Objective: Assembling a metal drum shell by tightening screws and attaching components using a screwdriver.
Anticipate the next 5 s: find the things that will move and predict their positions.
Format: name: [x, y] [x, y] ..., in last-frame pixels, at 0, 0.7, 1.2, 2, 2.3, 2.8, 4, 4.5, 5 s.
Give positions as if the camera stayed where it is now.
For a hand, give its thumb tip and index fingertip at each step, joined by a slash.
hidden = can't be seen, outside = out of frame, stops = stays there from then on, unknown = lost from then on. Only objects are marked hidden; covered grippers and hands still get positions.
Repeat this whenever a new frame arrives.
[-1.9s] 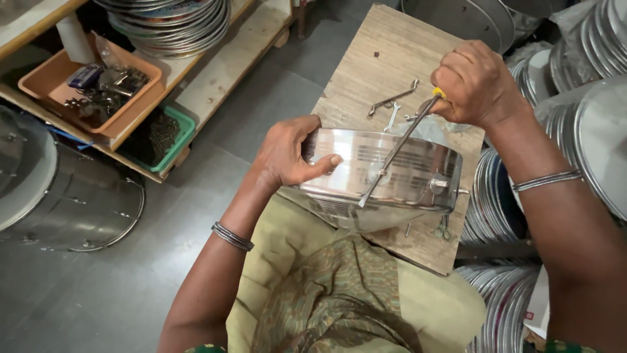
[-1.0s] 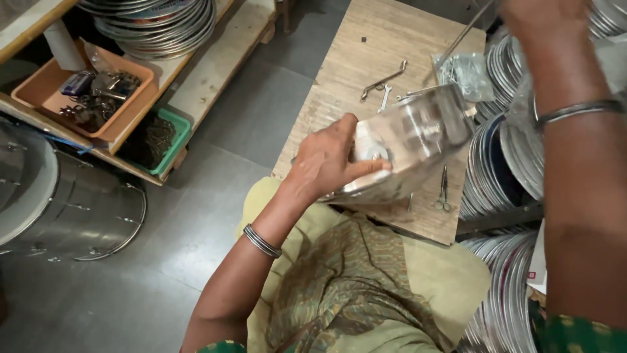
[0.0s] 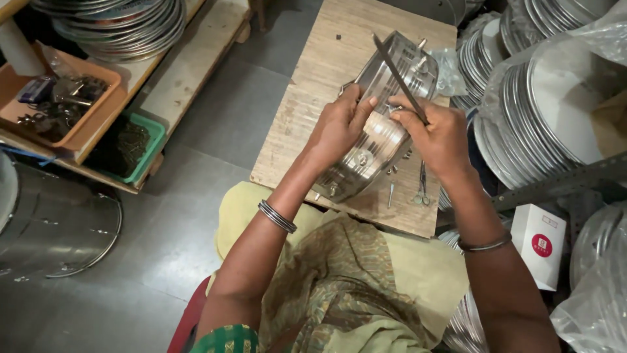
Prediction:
steel drum shell: [377, 118] [370, 116] [360, 106] [354, 114] [353, 111] [354, 109] [356, 119] [357, 122] [343, 117]
yellow-handled screwdriver: [409, 93] [391, 71] [466, 170] [420, 199] [419, 196] hidden [355, 104] [360, 130] [446, 171]
left hand: [373, 100]/[362, 102] [362, 87]/[351, 95] [338, 75]/[329, 90] [331, 79]/[324, 92] [327, 79]/[321, 95] [331, 83]/[321, 102] [335, 93]/[322, 84] [382, 86]/[373, 70] [348, 68]/[342, 56]
right hand: [398, 111]/[395, 98] [383, 92]/[386, 86] [454, 171]/[438, 173] [403, 200]/[397, 197] [404, 200]/[398, 197] [410, 156]/[404, 146] [357, 119]/[362, 112] [346, 145]/[350, 126] [423, 172]/[417, 166]

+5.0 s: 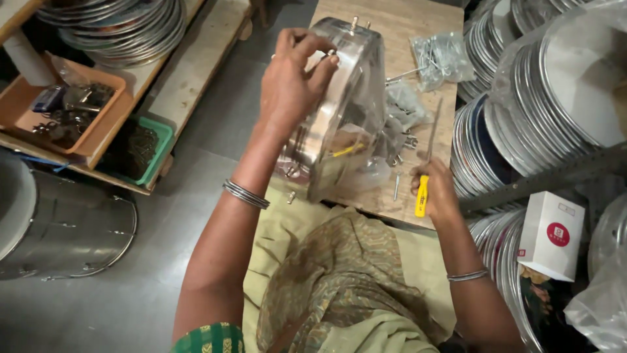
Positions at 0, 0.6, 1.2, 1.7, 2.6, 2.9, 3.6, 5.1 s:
steel drum shell: [335, 110] [339, 115] [345, 120] [345, 126] [345, 112] [331, 110] [327, 111] [340, 104]
yellow-handled screwdriver: [428, 162] [411, 170] [393, 174] stops
left hand: [336, 59]/[329, 48] [357, 78]/[316, 37] [362, 105]/[328, 78] [351, 123]/[320, 101] [345, 104]/[325, 67] [338, 87]/[327, 75] [330, 88]/[312, 68] [307, 88]/[290, 58]
right hand: [425, 161]/[419, 155] [406, 189]/[413, 170] [396, 170]/[410, 150] [363, 176]/[392, 141] [364, 167]/[392, 138] [363, 161]/[391, 136] [417, 86]/[417, 66] [402, 63]/[405, 61]

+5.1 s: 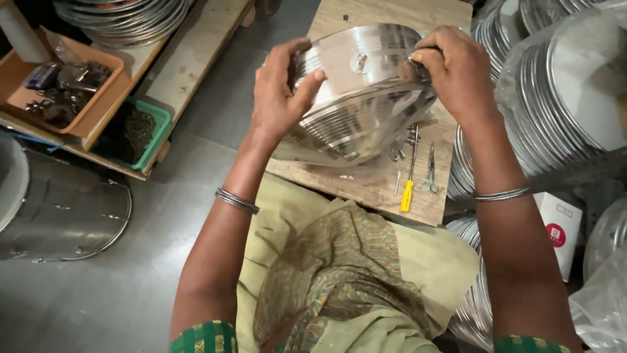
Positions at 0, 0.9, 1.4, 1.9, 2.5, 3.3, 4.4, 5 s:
steel drum shell: [355, 93] [350, 91] [358, 87] [358, 92] [361, 87] [359, 89] [364, 122] [365, 150]
left hand: [322, 75]/[306, 42] [322, 81]/[307, 78] [245, 74]/[254, 69] [287, 114]/[280, 102] [289, 99]/[279, 95] [275, 128]/[273, 124] [264, 126]/[286, 129] [275, 155]/[282, 166]
right hand: [421, 53]/[425, 52] [432, 46]/[437, 48] [448, 46]/[449, 44] [445, 47]/[450, 45] [453, 43]/[453, 40] [453, 42]/[454, 42] [454, 92]/[455, 86] [457, 157]/[453, 153]

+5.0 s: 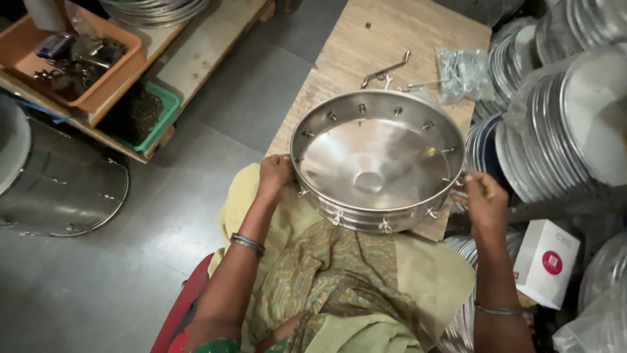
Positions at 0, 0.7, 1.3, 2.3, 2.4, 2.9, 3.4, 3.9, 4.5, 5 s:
steel drum shell: [377, 162] [379, 175] [378, 175] [332, 123] [333, 121] [309, 117] [307, 129] [311, 133] [338, 124] [342, 118]
empty clear plastic bag: hidden hidden hidden hidden hidden [391, 153] [405, 138] [420, 100] [428, 97] [428, 97]
pile of small metal lugs: [417, 159] [417, 159] [417, 159] [417, 159] [417, 159] [417, 159] [427, 150] [439, 130] stops
left hand: [287, 157]/[292, 168] [289, 165]/[287, 178] [291, 145]/[290, 159] [265, 113]/[242, 114] [261, 114]/[236, 102] [238, 135]/[230, 129] [239, 138]/[231, 128] [242, 138]/[233, 127] [272, 124]/[257, 99] [280, 117]/[262, 102]
right hand: [468, 178]/[463, 174] [457, 187]/[460, 175] [448, 194]/[451, 189] [416, 121]/[410, 121] [426, 125]/[420, 123] [367, 180]/[381, 160] [375, 167]/[377, 146] [395, 133]/[393, 117] [445, 149]/[448, 137] [423, 204]/[423, 194]

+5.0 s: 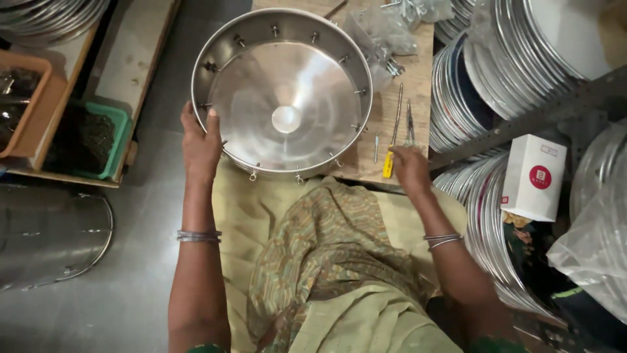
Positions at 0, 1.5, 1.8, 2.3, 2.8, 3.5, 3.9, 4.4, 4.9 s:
steel drum shell: [282, 93] [288, 94] [291, 105] [285, 112] [296, 106] [317, 105] [324, 106] [323, 104] [330, 111]
left hand: [214, 113]/[190, 102] [179, 153]/[194, 146] [187, 155]/[199, 149] [196, 158]/[206, 154] [210, 150]/[207, 141] [231, 140]/[227, 117] [258, 139]/[236, 110] [239, 95]/[232, 70] [240, 104]/[240, 100]
right hand: [394, 156]/[391, 146] [383, 150]/[400, 143] [382, 153]/[391, 143] [390, 106]/[391, 101] [361, 121]/[371, 100] [387, 128]/[391, 99] [393, 122]/[402, 95] [387, 73]/[397, 72] [381, 94]/[402, 98]

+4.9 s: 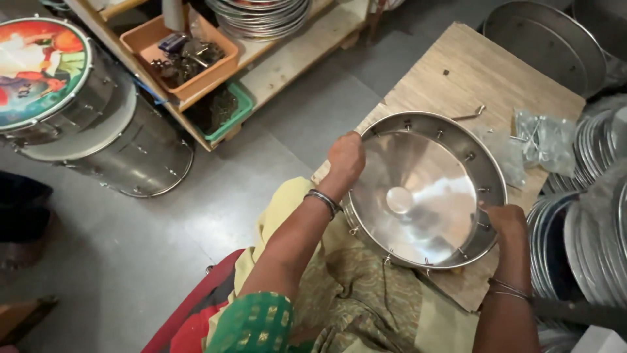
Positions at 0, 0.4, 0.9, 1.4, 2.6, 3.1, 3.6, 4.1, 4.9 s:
left hand: [354, 145]/[355, 142] [353, 148]/[350, 143] [354, 155]/[350, 144] [369, 155]/[355, 133] [379, 163]/[374, 120] [370, 151]/[369, 123] [356, 150]/[359, 136] [354, 151]/[357, 137] [354, 145]/[359, 135]
right hand: [479, 202]/[497, 216] [487, 204]/[502, 214] [483, 203]/[501, 210] [489, 201]/[515, 203] [482, 194]/[516, 177] [487, 192]/[515, 180] [487, 191]/[512, 182] [495, 196]/[500, 189] [495, 193]/[503, 195]

